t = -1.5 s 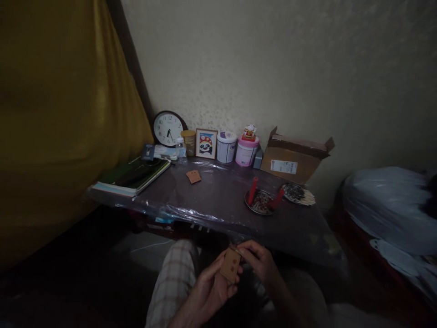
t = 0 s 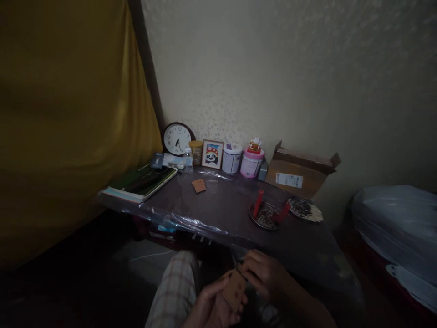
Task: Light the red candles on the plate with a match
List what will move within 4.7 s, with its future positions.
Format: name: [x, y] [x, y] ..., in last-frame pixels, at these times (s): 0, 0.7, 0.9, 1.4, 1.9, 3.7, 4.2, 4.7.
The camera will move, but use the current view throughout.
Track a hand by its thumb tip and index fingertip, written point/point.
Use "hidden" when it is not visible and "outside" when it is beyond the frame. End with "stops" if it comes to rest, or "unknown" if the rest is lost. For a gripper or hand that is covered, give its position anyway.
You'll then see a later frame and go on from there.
small brown matchbox: [234, 290] [235, 289] [235, 287] [236, 289] [237, 290] [235, 269] [238, 266] [238, 263]
left hand: [229, 276]/[241, 277] [228, 280]/[241, 276] [229, 277]/[241, 268] [230, 278]/[242, 265] [229, 279]/[240, 264] [228, 264]/[237, 250] [233, 258]/[243, 247] [234, 256]/[242, 248]
right hand: [243, 270]/[243, 279] [247, 267]/[244, 276] [248, 263]/[243, 266] [243, 267]/[245, 270] [244, 268]/[246, 271] [256, 264]/[255, 256] [244, 279]/[250, 254] [243, 276]/[248, 251]

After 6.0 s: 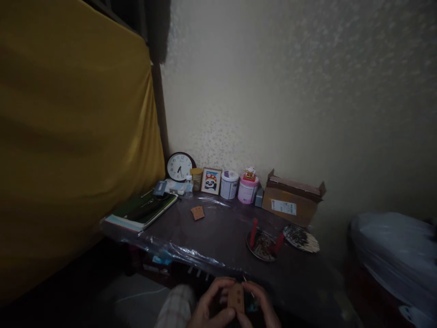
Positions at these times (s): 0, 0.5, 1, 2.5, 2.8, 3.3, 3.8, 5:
small brown matchbox: [236, 299] [230, 294] [232, 291] [234, 274] [233, 275] [232, 275] stops
wooden matchstick: hidden hidden [249, 282] [244, 273] [243, 274] [242, 275] [243, 273] hidden
left hand: [232, 313]/[236, 286] [227, 303]/[230, 285] [228, 301]/[231, 285] [229, 276]/[228, 269] [228, 277]/[228, 271] [227, 279]/[227, 271] stops

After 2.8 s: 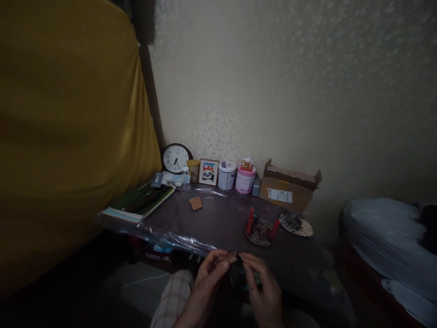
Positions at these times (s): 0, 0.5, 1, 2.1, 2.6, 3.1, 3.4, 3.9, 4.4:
small brown matchbox: [230, 259] [230, 259] [229, 259] [226, 259] [224, 261] [222, 264] stops
wooden matchstick: [240, 258] [239, 258] [240, 257] hidden [270, 240] [268, 238] [266, 237] [269, 232] [270, 227]
left hand: [226, 261]/[225, 255] [224, 263]/[225, 256] [225, 262]/[225, 256] [222, 262]/[223, 257] [220, 265]/[219, 263] stops

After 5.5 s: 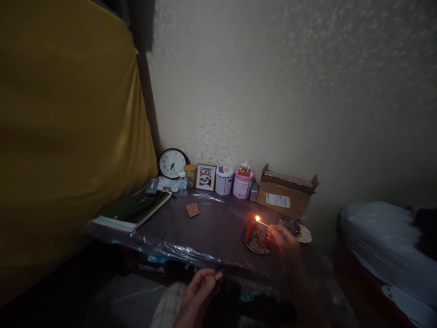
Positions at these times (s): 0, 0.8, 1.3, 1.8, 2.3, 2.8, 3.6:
wooden matchstick: [263, 223] [261, 214] [258, 214] [257, 216] [256, 216] [256, 216] [261, 209]
right hand: [270, 228]/[269, 229] [266, 215]/[266, 219] [264, 216]/[263, 219] [263, 217]/[262, 220] [262, 218]/[260, 220] [261, 216]/[260, 220] [270, 211]/[268, 215]

